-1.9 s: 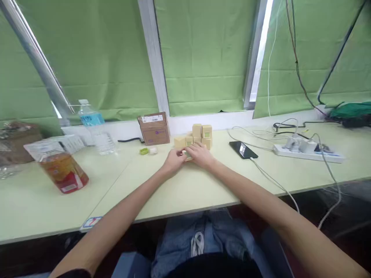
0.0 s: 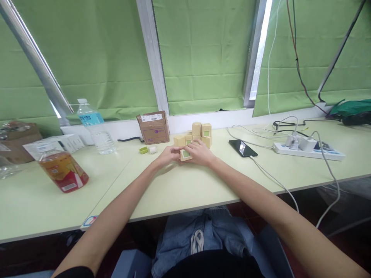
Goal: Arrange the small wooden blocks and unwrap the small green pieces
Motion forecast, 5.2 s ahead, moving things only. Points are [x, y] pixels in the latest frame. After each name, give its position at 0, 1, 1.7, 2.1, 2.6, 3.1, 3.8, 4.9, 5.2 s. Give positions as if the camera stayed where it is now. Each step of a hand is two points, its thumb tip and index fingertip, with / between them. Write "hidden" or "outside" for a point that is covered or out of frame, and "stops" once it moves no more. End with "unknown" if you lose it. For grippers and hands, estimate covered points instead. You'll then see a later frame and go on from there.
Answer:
small tan cardboard box: [185, 154] [188, 150] [189, 148] [190, 150] [184, 147] [181, 149] [164, 144] [162, 142] [155, 145]
left hand: [182, 159]/[187, 151] [184, 148]/[185, 150] [178, 153]/[185, 151] [187, 153]/[186, 159] [187, 150]/[185, 143] [177, 148]/[178, 150] [164, 151]/[159, 151] [166, 148]/[165, 143] [184, 157]/[188, 146]
right hand: [182, 161]/[183, 151] [185, 159]/[186, 147] [185, 156]/[187, 147] [186, 155]/[188, 147] [187, 150]/[186, 148] [191, 148]/[190, 150] [197, 147]/[195, 151] [204, 141]/[202, 135] [205, 142]/[209, 128]

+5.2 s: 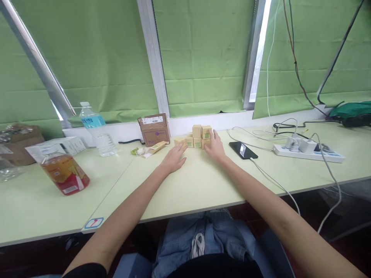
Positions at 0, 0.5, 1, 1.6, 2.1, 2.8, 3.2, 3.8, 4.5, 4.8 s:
small tan cardboard box: [206, 133] [206, 133] [206, 133] [204, 131] [204, 132] [204, 133] [202, 135] [193, 151] [185, 153] [186, 154]
left hand: [185, 159]/[188, 148] [180, 158]/[182, 152] [180, 158]/[182, 153] [179, 158]/[181, 153] [180, 158]/[181, 154] [180, 158]/[182, 155] [180, 158]/[182, 156] [184, 152]/[185, 148] [191, 158]/[187, 147] [188, 162]/[189, 146]
right hand: [205, 144]/[209, 130] [210, 139]/[212, 129] [229, 137]/[233, 133] [202, 144]/[201, 128] [204, 139]/[203, 128] [204, 141]/[203, 127] [201, 140]/[201, 134] [189, 155]/[191, 135] [190, 158]/[183, 151] [188, 162]/[183, 150]

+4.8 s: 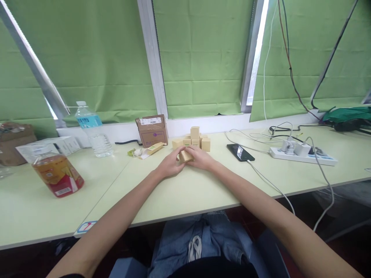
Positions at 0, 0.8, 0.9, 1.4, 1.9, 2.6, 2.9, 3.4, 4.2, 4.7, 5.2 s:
small tan cardboard box: [185, 156] [186, 157] [186, 157] [187, 157] [190, 155] [191, 154] [190, 157] [192, 153] [195, 150] [196, 150] [187, 147]
small green plastic piece: hidden hidden hidden hidden hidden hidden hidden [185, 153] [177, 153] [173, 154] [171, 154]
left hand: [186, 164]/[187, 148] [188, 159]/[186, 151] [188, 159]/[186, 152] [187, 157]/[187, 157] [181, 154]/[183, 146] [186, 157]/[189, 156] [185, 161]/[183, 164] [181, 153]/[180, 154] [176, 150]/[174, 153] [172, 152]/[176, 153] [170, 150]/[172, 151]
right hand: [186, 164]/[181, 152] [182, 165]/[181, 153] [182, 165]/[181, 153] [181, 164]/[183, 157] [184, 162]/[186, 153] [185, 160]/[187, 151] [186, 164]/[186, 154] [188, 160]/[189, 151] [190, 156]/[189, 146] [199, 153]/[201, 146] [195, 150]/[181, 143]

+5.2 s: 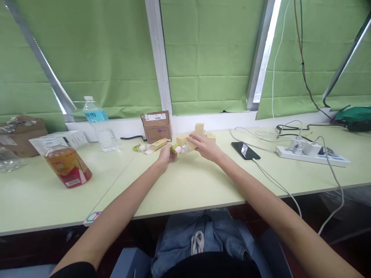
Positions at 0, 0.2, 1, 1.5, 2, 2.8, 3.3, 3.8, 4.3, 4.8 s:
small tan cardboard box: [191, 143] [192, 142] [195, 140] [197, 140] [202, 147] [211, 148] stops
small green plastic piece: [174, 150] [174, 149] [174, 149] [174, 149] [174, 148] [182, 149] [187, 155] [188, 155] [188, 155] [185, 153]
small white round piece: [179, 149] [179, 149] [178, 150] [178, 150] [178, 148] [186, 149] [189, 148] [188, 148] [186, 146] [187, 145]
left hand: [174, 146]/[175, 147] [174, 145]/[177, 147] [174, 145]/[176, 147] [174, 145]/[177, 147] [174, 146]/[176, 146] [184, 141]/[184, 147] [191, 145]/[193, 144] [189, 146]/[193, 145] [186, 145]/[191, 144] [186, 141]/[187, 143]
right hand: [198, 146]/[185, 139] [199, 146]/[187, 138] [201, 144]/[192, 136] [203, 143]/[195, 134] [200, 146]/[198, 141] [185, 153]/[179, 146] [189, 150]/[183, 143] [188, 150]/[184, 146] [187, 149]/[183, 147] [187, 148]/[182, 144]

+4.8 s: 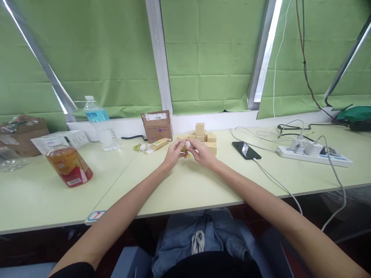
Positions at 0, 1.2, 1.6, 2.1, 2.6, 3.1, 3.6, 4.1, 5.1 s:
small green plastic piece: [186, 153] [185, 156] [182, 155] [185, 151] [190, 142] [188, 146] [187, 146] [187, 146] [186, 149]
small white round piece: [188, 144] [193, 153] [190, 156] [190, 156] [190, 156] [190, 156] [190, 156] [190, 156] hidden
left hand: [186, 141]/[188, 143] [188, 157]/[190, 154] [184, 147]/[184, 148] [182, 137]/[183, 143] [188, 143]/[186, 148] [186, 144]/[183, 150] [187, 146]/[185, 150] [185, 143]/[183, 152] [185, 143]/[187, 148]
right hand: [188, 147]/[183, 143] [189, 152]/[189, 150] [183, 157]/[181, 146] [182, 157]/[181, 150] [188, 148]/[188, 138] [187, 152]/[185, 144] [185, 151]/[183, 143] [187, 151]/[183, 144] [187, 152]/[180, 145]

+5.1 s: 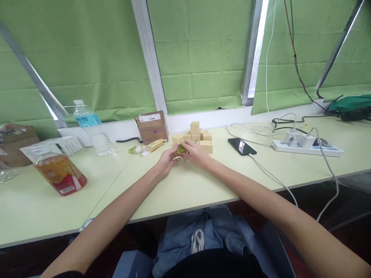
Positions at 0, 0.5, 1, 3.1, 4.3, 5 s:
small tan cardboard box: [206, 146] [206, 146] [206, 146] [193, 150] [178, 149] [178, 149]
small green plastic piece: [181, 149] [180, 148] [163, 153] [120, 152] stops
small white round piece: hidden hidden [185, 154] [136, 152] stops
left hand: [181, 143]/[183, 148] [180, 141]/[184, 147] [167, 146]/[164, 150] [193, 161]/[192, 147] [184, 156]/[181, 146] [185, 157]/[181, 146]
right hand: [184, 152]/[176, 145] [183, 152]/[177, 145] [186, 148]/[189, 145] [189, 149]/[193, 146] [186, 154]/[182, 148] [187, 155]/[183, 150]

